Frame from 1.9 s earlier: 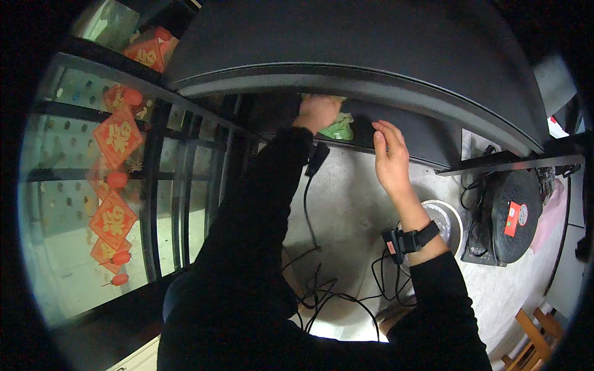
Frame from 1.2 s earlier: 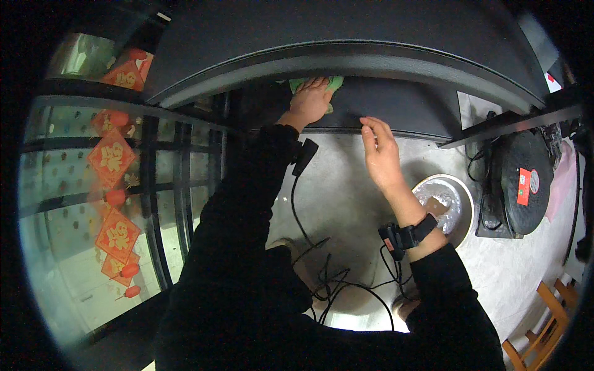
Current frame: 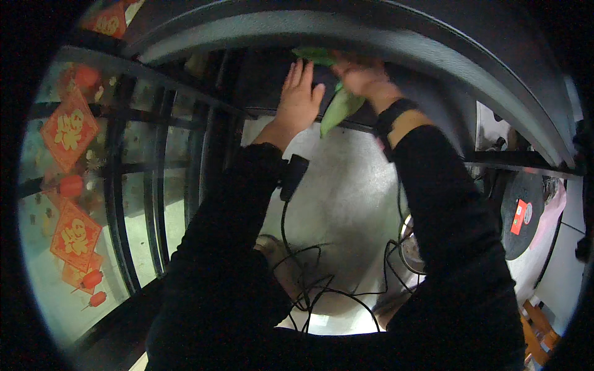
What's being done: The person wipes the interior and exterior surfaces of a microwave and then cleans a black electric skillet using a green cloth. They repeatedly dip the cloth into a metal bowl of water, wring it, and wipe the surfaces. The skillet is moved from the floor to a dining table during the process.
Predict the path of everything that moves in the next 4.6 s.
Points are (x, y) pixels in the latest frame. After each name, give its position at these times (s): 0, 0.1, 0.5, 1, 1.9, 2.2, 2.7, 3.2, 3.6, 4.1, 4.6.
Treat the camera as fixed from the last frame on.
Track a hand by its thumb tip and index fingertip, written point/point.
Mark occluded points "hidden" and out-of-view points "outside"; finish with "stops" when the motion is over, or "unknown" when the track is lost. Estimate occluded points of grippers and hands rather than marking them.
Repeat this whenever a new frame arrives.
green cloth: (340, 91) (360, 87) (458, 92) (397, 52) (443, 67) (349, 64) (469, 125) (318, 87) (405, 100) (419, 117) (248, 79)
left hand: (323, 86)/(308, 62) (324, 87)/(305, 64) (333, 97)/(301, 63) (324, 96)/(301, 62) (318, 93)/(296, 62) (295, 96)/(288, 63) (322, 110)/(332, 78) (264, 107)/(259, 77) (293, 119)/(301, 90) (377, 114)/(364, 94) (280, 98)/(258, 79)
right hand: (337, 71)/(337, 55) (369, 68)/(370, 55) (401, 66)/(408, 56) (415, 63)/(414, 55) (440, 88)/(445, 74) (330, 98)/(326, 90) (439, 136)/(459, 127) (292, 130)/(285, 118) (420, 113)/(424, 94) (394, 117)/(393, 113) (361, 107)/(356, 100)

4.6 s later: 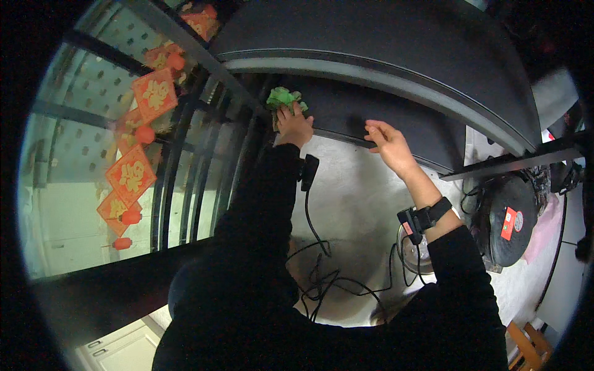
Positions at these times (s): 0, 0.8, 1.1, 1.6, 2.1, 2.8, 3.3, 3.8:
green cloth: (284, 100) (302, 120) (302, 120) (389, 145) (297, 125) (397, 151) (430, 167) (420, 165)
left hand: (308, 119)/(292, 101) (281, 127)/(276, 135) (281, 121)/(283, 128) (395, 153)/(393, 151) (290, 121)/(294, 117) (386, 148)/(390, 150) (381, 153)/(384, 156) (374, 152)/(378, 151)
right hand: (370, 127)/(366, 122) (367, 148)/(363, 147) (353, 150)/(350, 150) (414, 129)/(405, 127) (409, 132)/(401, 132) (393, 150)/(389, 151) (427, 161)/(425, 158) (415, 158)/(419, 155)

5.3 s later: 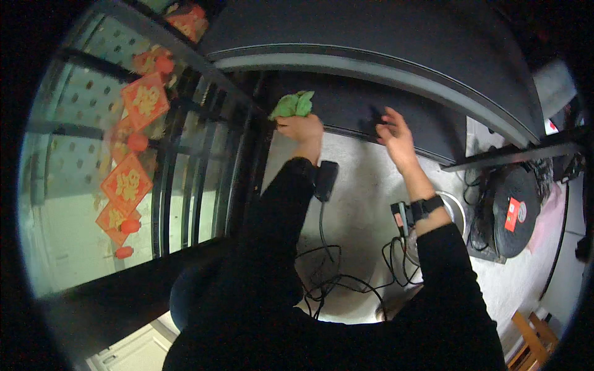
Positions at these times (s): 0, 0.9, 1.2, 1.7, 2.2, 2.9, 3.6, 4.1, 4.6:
green cloth: (292, 106) (337, 132) (341, 64) (116, 12) (275, 106) (232, 78) (529, 160) (489, 168) hidden
left hand: (304, 113)/(276, 116) (345, 98)/(319, 91) (334, 38)/(331, 36) (174, 92)/(201, 89) (201, 98)/(221, 104) (217, 96)/(230, 98) (314, 81)/(323, 84) (367, 114)/(370, 114) (396, 127)/(397, 129)
right hand: (378, 127)/(386, 109) (347, 108)/(341, 97) (351, 65)/(353, 28) (160, 9)/(116, 16) (273, 108)/(262, 99) (245, 93)/(233, 84) (544, 178)/(543, 157) (504, 182)/(500, 167) unknown

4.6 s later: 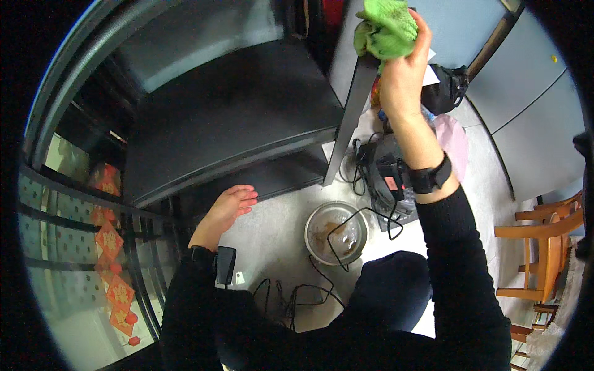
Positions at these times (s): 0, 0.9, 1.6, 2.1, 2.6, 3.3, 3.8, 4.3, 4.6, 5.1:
green cloth: (386, 30) (337, 171) (333, 227) (322, 225) (317, 220) (311, 225) (308, 223) (303, 229) (293, 228) (308, 222)
metal bowl: (336, 233) (336, 233) (338, 234) (324, 219) (314, 220) stops
left hand: (248, 191)/(253, 189) (301, 230)/(302, 229) (319, 244)/(315, 236) (306, 235)/(305, 231) (294, 236)/(292, 231) (299, 210)/(315, 212) (303, 216)/(309, 212) (303, 220)/(310, 220) (294, 218)/(304, 216) (296, 216)/(301, 216)
right hand: (391, 36)/(404, 19) (336, 164)/(344, 151) (335, 226)/(330, 209) (333, 230)/(320, 218) (319, 223)/(320, 209) (309, 239)/(308, 225) (298, 209)/(305, 210) (307, 232)/(305, 224) (295, 233)/(297, 226) (313, 213)/(312, 203)

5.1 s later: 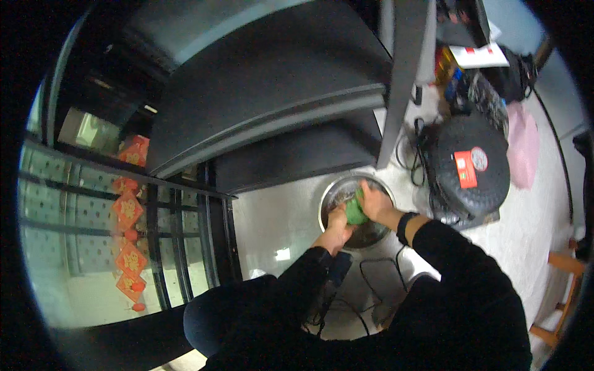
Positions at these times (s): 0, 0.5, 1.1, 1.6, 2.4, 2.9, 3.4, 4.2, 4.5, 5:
green cloth: (355, 210) (353, 205) (363, 207) (354, 200) (361, 202) (359, 196) (336, 157) (183, 91) (207, 116) (203, 104)
left hand: (341, 201)/(348, 201) (345, 195)/(356, 195) (379, 215)/(376, 212) (358, 216)/(355, 215) (351, 211)/(354, 193) (356, 213)/(355, 181) (286, 141)/(318, 155) (143, 104)/(151, 101) (169, 111)/(159, 103) (205, 101)/(199, 87)
right hand: (361, 200)/(362, 187) (349, 199)/(344, 195) (352, 197)/(345, 196) (363, 214)/(341, 189) (358, 213)/(360, 207) (352, 207)/(353, 193) (353, 144)/(361, 130) (196, 19)/(195, 22) (226, 79)/(229, 57) (213, 104)/(211, 85)

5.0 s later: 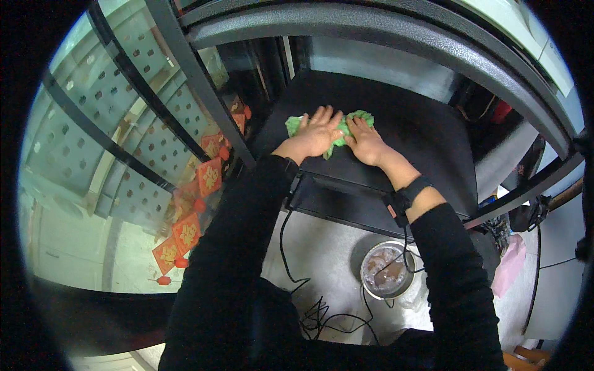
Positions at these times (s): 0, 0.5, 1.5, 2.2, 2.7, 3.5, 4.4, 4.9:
green cloth: (334, 129) (324, 109) hidden (320, 96) (295, 106) (353, 112) (453, 169) (366, 175)
left hand: (342, 131)/(336, 110) (321, 118)/(327, 101) (301, 80)/(299, 76) (326, 121)/(327, 110) (311, 134)/(286, 118) (321, 143)/(284, 113) (367, 133)/(359, 123) (353, 157)/(347, 139)
right hand: (346, 139)/(348, 118) (335, 121)/(338, 106) unknown

